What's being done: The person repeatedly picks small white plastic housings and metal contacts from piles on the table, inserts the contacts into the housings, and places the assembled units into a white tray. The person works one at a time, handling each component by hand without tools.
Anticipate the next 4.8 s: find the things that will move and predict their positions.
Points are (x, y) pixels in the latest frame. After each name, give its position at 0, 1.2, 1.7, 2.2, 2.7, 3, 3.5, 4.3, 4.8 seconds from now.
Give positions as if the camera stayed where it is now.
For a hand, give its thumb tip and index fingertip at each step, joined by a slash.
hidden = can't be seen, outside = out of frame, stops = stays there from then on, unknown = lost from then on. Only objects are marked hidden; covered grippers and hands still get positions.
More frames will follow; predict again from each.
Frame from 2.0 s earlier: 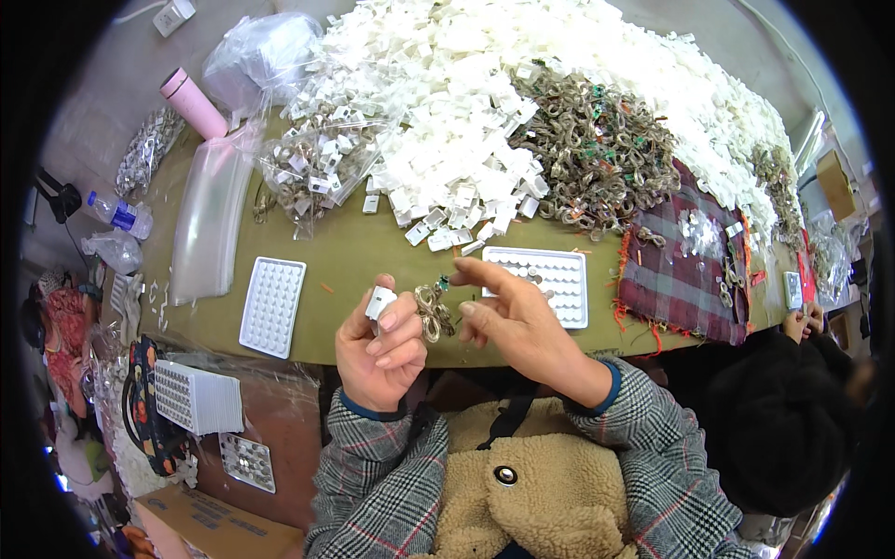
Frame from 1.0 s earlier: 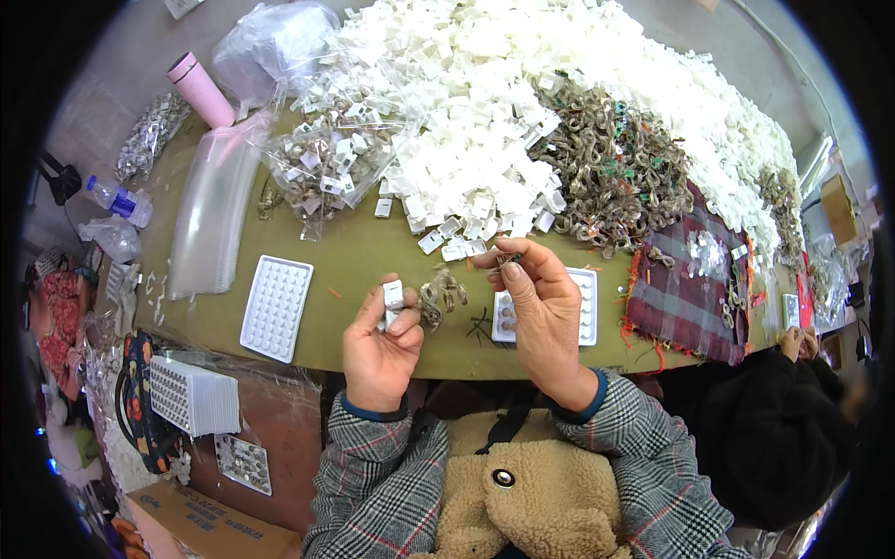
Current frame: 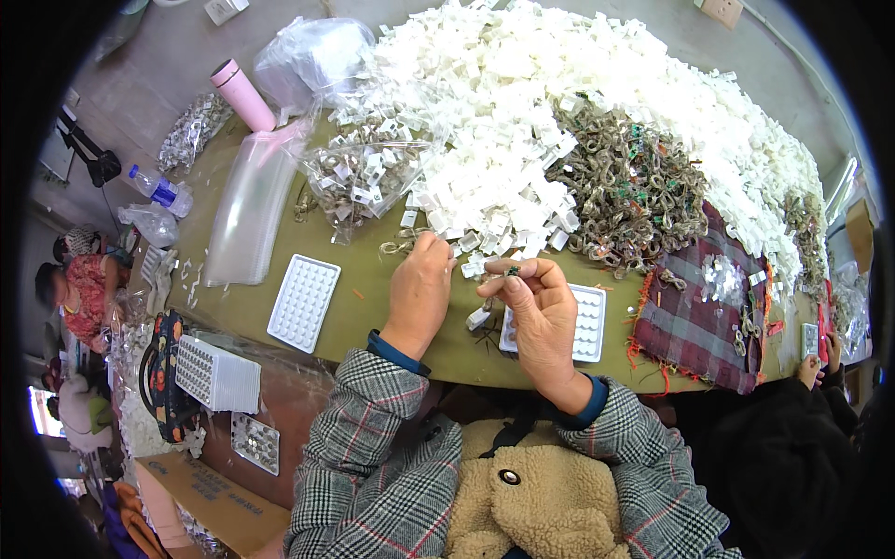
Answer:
white plastic housing: hidden (410, 323) (400, 323) (397, 326) (402, 332) (387, 330) (388, 339) (389, 341) (409, 337)
white hinged plastic housing: hidden (460, 318) (421, 295) (421, 297) (426, 310) (407, 310) (410, 323) (410, 323) (445, 307)
coiled wire with small green circuit board: (512, 273) (485, 281) (441, 313) (437, 315) (443, 324) (485, 337) (476, 338) (443, 328) (451, 329)
left hand: (453, 263)/(447, 256) (451, 321)/(451, 303) (430, 315)/(438, 303) (420, 314)/(427, 303) (428, 326)/(430, 312) (426, 322)/(419, 306) (429, 329)/(416, 316) (423, 330)/(420, 312) (437, 322)/(447, 308)
right hand: (513, 276)/(517, 274) (488, 282)/(489, 277) (450, 318)/(451, 311) (444, 337)/(434, 312) (446, 338)/(439, 316) (452, 335)/(449, 312) (458, 332)/(459, 325) (454, 331)/(455, 325) (459, 326)/(460, 316)

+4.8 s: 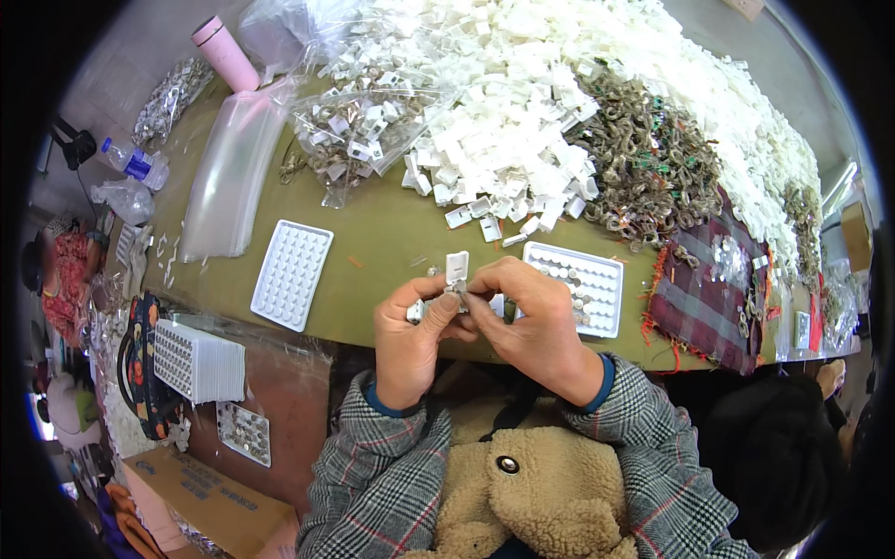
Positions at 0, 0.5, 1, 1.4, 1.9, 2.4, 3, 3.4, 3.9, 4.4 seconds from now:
white plastic housing: (415, 312) (425, 316) (408, 298) (404, 292) (422, 296) (443, 316) (429, 309) (400, 296) (433, 297) (427, 303)
white hinged plastic housing: (456, 277) (468, 283) (441, 260) (434, 256) (458, 259) (484, 280) (465, 270) (429, 265) (466, 265) (467, 264)
coiled wire with small green circuit board: (463, 302) (464, 295) (466, 288) (465, 288) (479, 304) (493, 322) (480, 308) (472, 299) (476, 304) (481, 310)
left hand: (447, 295)/(456, 278) (453, 300)/(460, 282) (430, 277)/(442, 265) (421, 274)/(435, 258) (444, 278)/(458, 265) (466, 305)/(481, 288) (462, 295)/(473, 288) (429, 278)/(439, 264) (453, 281)/(467, 265) (448, 286)/(462, 273)
right hand: (473, 298)/(476, 288) (519, 298)/(523, 285) (581, 300)/(584, 292) (601, 304)/(598, 290) (588, 306)/(586, 297) (498, 310)/(487, 290) (505, 327)/(498, 286) (582, 327)/(589, 316) (534, 310)/(536, 300) (476, 296)/(474, 282)

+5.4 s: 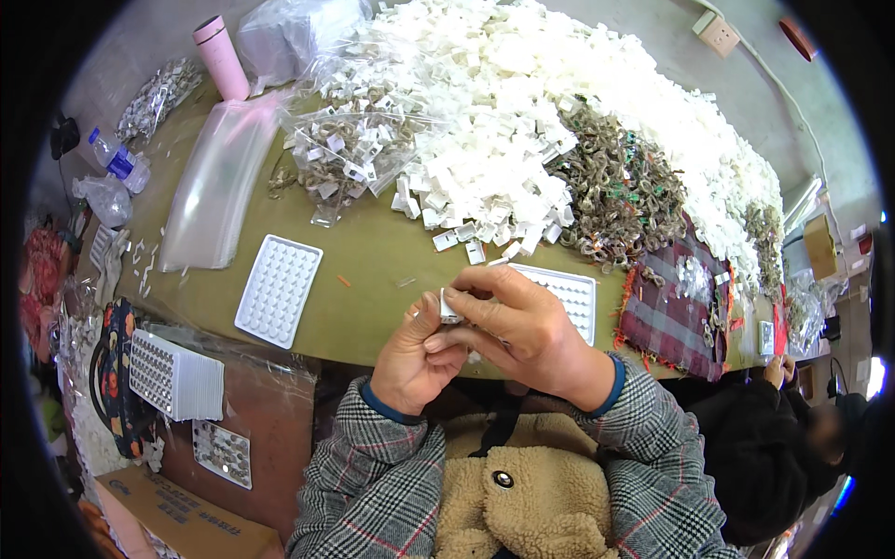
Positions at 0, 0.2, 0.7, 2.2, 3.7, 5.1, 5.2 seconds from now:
white plastic housing: hidden hidden hidden (607, 332) (601, 356) hidden hidden
white hinged plastic housing: (449, 305) (446, 302) hidden (635, 336) (621, 354) hidden hidden
left hand: (420, 289)/(447, 297) (420, 295)/(435, 306) (409, 278)/(421, 293) (623, 327)/(631, 320) (639, 359)/(628, 343) (289, 281)/(289, 250) (342, 272)/(344, 248)
right hand: (457, 327)/(456, 300) (469, 345)/(467, 315) (459, 340)/(465, 313) (652, 335)/(657, 329) (625, 365)/(642, 344) (608, 350)/(613, 341) (606, 350)/(610, 341)

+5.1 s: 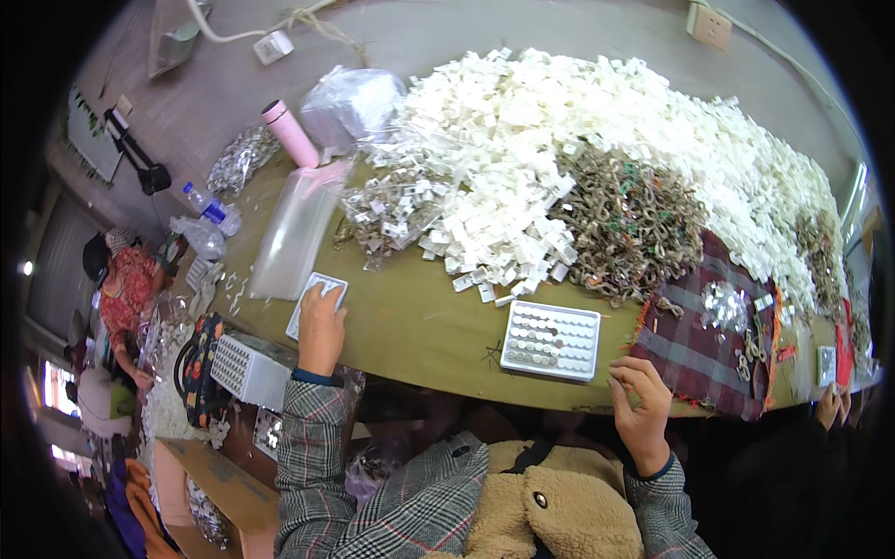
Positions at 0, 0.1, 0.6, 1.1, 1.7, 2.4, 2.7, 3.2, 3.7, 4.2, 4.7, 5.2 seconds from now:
white hinged plastic housing: hidden hidden hidden (560, 386) (541, 379) (572, 390) (571, 405) (570, 414) (560, 396) (561, 403) (537, 389) (532, 405)
coiled wire with small green circuit board: (668, 306) (668, 306) (668, 306) (668, 306) (668, 306) (608, 406) (592, 399) (588, 417) (593, 417) (571, 416) (558, 398) (561, 423)
left hand: (347, 312)/(348, 289) (386, 307)/(388, 288) (447, 288)/(444, 285) (541, 385)/(544, 369) (540, 383)/(554, 378) (570, 395)/(586, 387) (567, 414)/(583, 399) (572, 423)/(575, 400) (564, 415)/(567, 395) (554, 412)/(565, 404) (551, 407)/(553, 388) (549, 423)/(539, 407)
right hand: (613, 382)/(616, 372) (611, 382)/(613, 373) (622, 384)/(624, 374) (555, 399)/(561, 378) (669, 321)/(677, 302) (610, 418)/(613, 404) (592, 408)/(585, 397) (588, 423)/(588, 415) (596, 416)/(589, 415) (577, 419)/(572, 420) (569, 426)/(565, 397) (566, 437)/(571, 415)

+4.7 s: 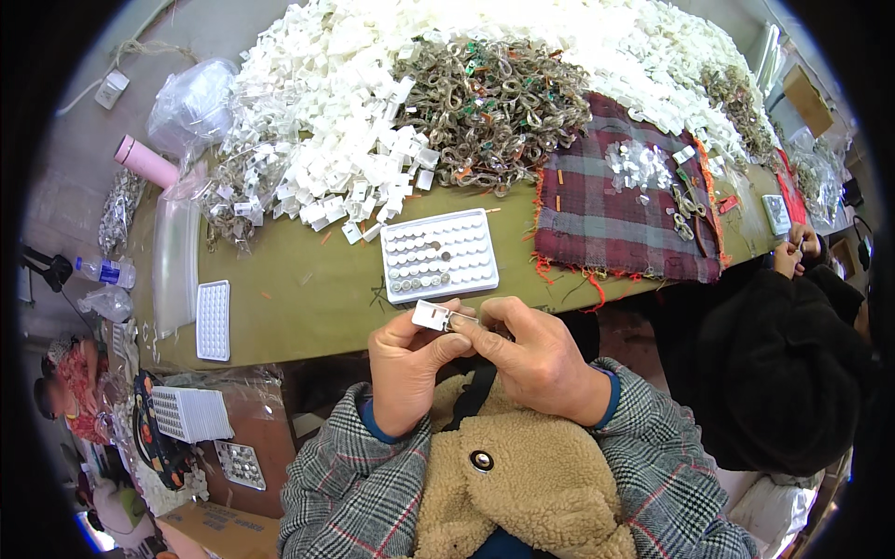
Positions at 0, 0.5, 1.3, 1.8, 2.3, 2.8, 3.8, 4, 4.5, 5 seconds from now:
white hinged plastic housing: (436, 317) (432, 338) (436, 337) (423, 322) (391, 277) (394, 274) (439, 319) (457, 313) (447, 317) (434, 319)
coiled wire with small green circuit board: (459, 320) (473, 349) (469, 360) hidden hidden hidden hidden hidden hidden hidden
left hand: (459, 332)/(456, 309) (459, 352)/(443, 337) (439, 350)/(455, 333) (424, 337)/(435, 324) (396, 293)/(408, 279) (398, 288)/(413, 279) (426, 334)/(444, 323) (444, 334)/(461, 317) (440, 343)/(451, 319) (435, 345)/(448, 328)
right hand: (488, 347)/(465, 316) (489, 361)/(483, 334) (484, 350)/(481, 340) (484, 285)/(472, 276) (487, 235)/(478, 226) (492, 214)/(484, 207) (476, 313)/(468, 308) (471, 331)/(462, 318) (463, 333)/(447, 312) (462, 353)/(444, 334)

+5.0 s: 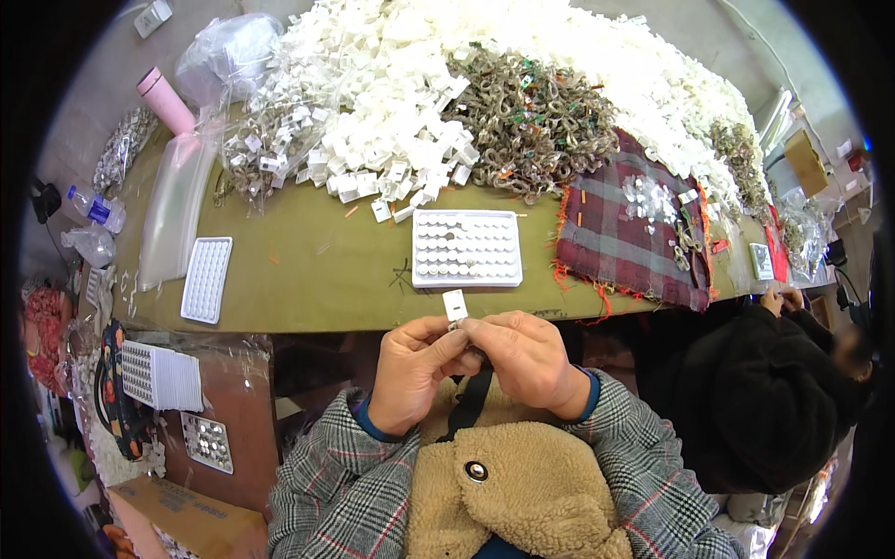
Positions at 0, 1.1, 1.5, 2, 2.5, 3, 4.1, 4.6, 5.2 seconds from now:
white hinged plastic housing: (456, 307) (449, 294) (467, 308) (464, 323) (468, 335) (518, 341) (492, 343) (488, 340) (384, 292)
left hand: (455, 333)/(467, 319) (439, 309)/(456, 294) (453, 328)/(470, 317) (463, 338)/(476, 329) (447, 319)/(472, 328) (506, 326)/(518, 328) (476, 332)/(490, 327) (477, 336)/(489, 326) (373, 265)/(393, 271)
right hand: (485, 342)/(477, 318) (474, 302)/(476, 289) (485, 339)/(479, 323) (497, 312)/(488, 313) (476, 354)/(474, 324) (577, 312)/(586, 294) (512, 354)/(490, 313) (507, 344)/(508, 335) (444, 201)/(441, 196)

